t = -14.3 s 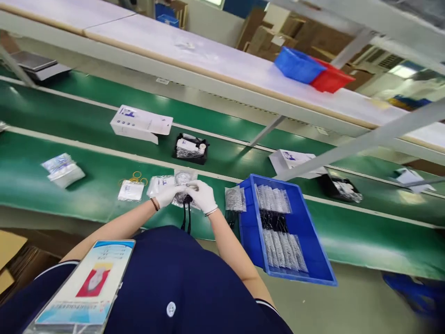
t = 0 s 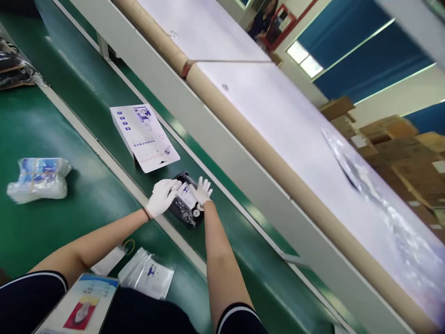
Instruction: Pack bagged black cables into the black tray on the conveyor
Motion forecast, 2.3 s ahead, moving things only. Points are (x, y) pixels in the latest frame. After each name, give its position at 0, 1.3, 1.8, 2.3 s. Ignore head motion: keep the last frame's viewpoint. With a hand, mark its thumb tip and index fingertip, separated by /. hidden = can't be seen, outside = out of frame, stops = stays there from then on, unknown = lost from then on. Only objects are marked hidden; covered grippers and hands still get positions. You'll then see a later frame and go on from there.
black cable in bubble bag: (184, 209) outside stops
bagged white leaflet: (187, 195) outside stops
left hand: (174, 190)/(176, 182) outside/(98, 332) outside outside
right hand: (200, 183)/(206, 183) outside outside outside

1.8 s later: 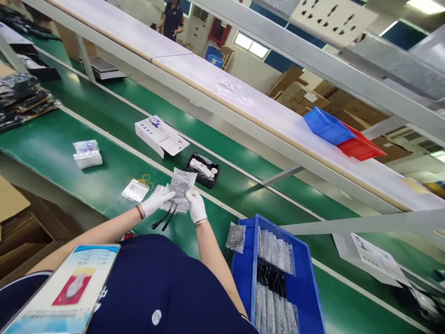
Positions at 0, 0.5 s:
black cable in bubble bag: (181, 188) (166, 185)
left hand: (174, 195)/(177, 194) (163, 192)/(167, 190)
right hand: (187, 193)/(187, 195) (167, 193)/(173, 196)

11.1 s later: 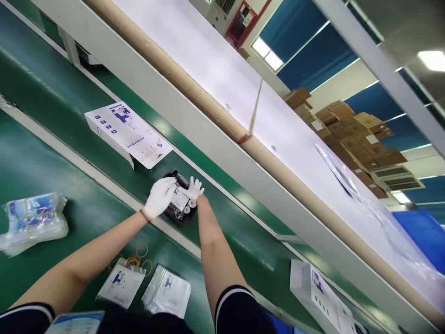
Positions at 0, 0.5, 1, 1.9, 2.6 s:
black cable in bubble bag: (177, 210) (179, 194) stops
bagged white leaflet: (180, 198) (187, 187) stops
bagged white leaflet: (169, 293) (169, 320) outside outside hidden
left hand: (173, 186)/(176, 181) (98, 326)/(108, 315) outside outside outside
right hand: (180, 187)/(193, 176) (180, 301)/(191, 296) (185, 327)/(180, 330) unknown

